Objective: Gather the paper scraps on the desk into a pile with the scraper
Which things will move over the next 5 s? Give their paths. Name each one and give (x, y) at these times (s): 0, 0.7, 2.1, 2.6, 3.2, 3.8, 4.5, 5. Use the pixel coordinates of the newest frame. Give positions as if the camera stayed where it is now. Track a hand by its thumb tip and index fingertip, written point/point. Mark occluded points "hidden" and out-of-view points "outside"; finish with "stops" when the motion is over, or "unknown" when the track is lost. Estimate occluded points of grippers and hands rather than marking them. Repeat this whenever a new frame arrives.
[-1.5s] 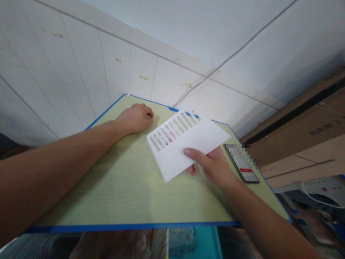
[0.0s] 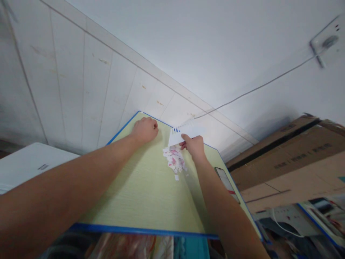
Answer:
white slotted plastic scraper: (183, 136) (186, 143) (213, 178) (215, 186) (220, 194) (218, 196) (218, 198) (213, 186)
pile of white and pink paper scraps: (175, 158) (180, 168) (188, 164) stops
left hand: (155, 128)/(156, 130) (155, 129)/(155, 131) (151, 134)/(150, 132) (152, 132)/(151, 130) (154, 132)/(153, 132) (154, 133)/(154, 132) (157, 134)/(157, 132) (163, 132)/(164, 131)
right hand: (182, 135)/(182, 141) (182, 146)/(181, 151) (205, 179)/(198, 190) (203, 185)/(199, 210) (206, 191)/(199, 212) (204, 193)/(198, 217) (205, 199)/(198, 223) (201, 190)/(197, 210)

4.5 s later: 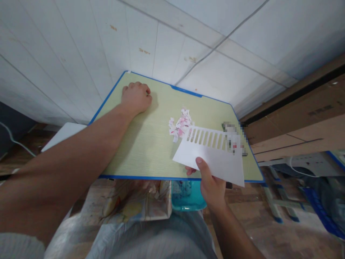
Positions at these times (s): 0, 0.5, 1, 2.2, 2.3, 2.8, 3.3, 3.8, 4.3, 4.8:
white slotted plastic scraper: (211, 153) (208, 142) (205, 151) (200, 152) (201, 152) (199, 152) (203, 151) (198, 152) (207, 150) (205, 149)
left hand: (149, 96)/(150, 95) (155, 92)/(156, 91) (150, 96)/(152, 94) stops
right hand: (196, 154)/(191, 172) (194, 147)/(191, 163) (192, 155)/(189, 174) (188, 159)/(187, 173) (189, 160)/(188, 173) (187, 157)/(187, 173) (187, 155)/(188, 174) (185, 159)/(187, 172) (195, 156)/(192, 172) (196, 155)/(193, 172)

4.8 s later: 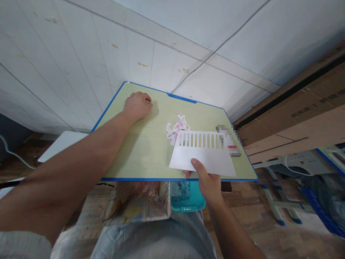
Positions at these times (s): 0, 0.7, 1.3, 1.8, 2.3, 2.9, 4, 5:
white slotted plastic scraper: (201, 151) (200, 153) (195, 155) (192, 155) (200, 151) (199, 151) (198, 154) (211, 196)
right hand: (192, 156)/(190, 173) (188, 159)/(187, 173) (182, 163)/(185, 178) (182, 165)/(182, 174) (190, 157)/(188, 171) (187, 158)/(185, 173) (188, 164)/(189, 179) (189, 196)/(185, 193)

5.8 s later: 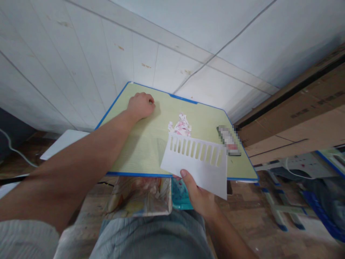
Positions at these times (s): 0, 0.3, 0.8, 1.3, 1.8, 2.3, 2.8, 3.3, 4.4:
white slotted plastic scraper: (196, 162) (191, 158) (203, 177) (201, 173) (214, 129) (192, 114) (192, 128) (197, 131) (184, 142)
left hand: (152, 104)/(152, 104) (153, 105)/(153, 104) (149, 116)/(148, 112) (119, 124)/(118, 121) (128, 111)/(127, 109) (150, 99)/(149, 99) (158, 105)/(159, 104) (159, 105)/(159, 104) (158, 105)/(157, 102)
right hand: (180, 173)/(179, 169) (178, 170)/(177, 179) (189, 187)/(188, 180) (185, 186)/(186, 182) (200, 137)/(194, 139) (183, 122)/(181, 128) (181, 137)/(183, 149) (180, 147)/(185, 155) (184, 156)/(190, 161)

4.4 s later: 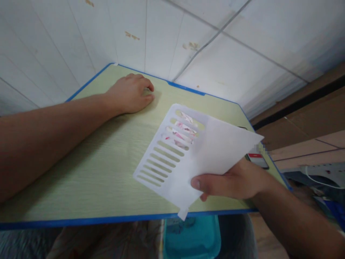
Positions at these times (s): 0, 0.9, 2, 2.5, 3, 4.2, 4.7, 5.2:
white slotted plastic scraper: (189, 155) (220, 115) (195, 148) (193, 161) hidden (212, 122) stops
pile of white and pink paper scraps: (182, 132) (173, 134) (179, 132) (179, 132) (179, 132) (176, 124) stops
right hand: (187, 183)/(199, 193) (195, 130)/(204, 148) (174, 182)/(177, 192) (170, 200)/(174, 205) unknown

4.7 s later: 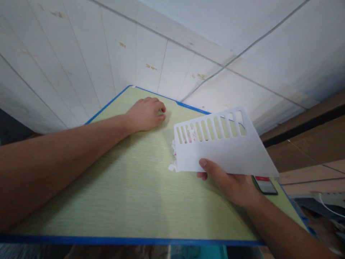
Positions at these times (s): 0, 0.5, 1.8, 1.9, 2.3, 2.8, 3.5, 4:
white slotted plastic scraper: (220, 145) (220, 144) (218, 154) (221, 150) (210, 160) (203, 172) (222, 142) (221, 143)
right hand: (196, 160)/(203, 178) (198, 161)/(206, 178) (198, 172)/(206, 190) (198, 171)/(207, 190) (196, 185)/(208, 204) (196, 199)/(209, 209) (196, 157)/(208, 176) (198, 158)/(206, 172)

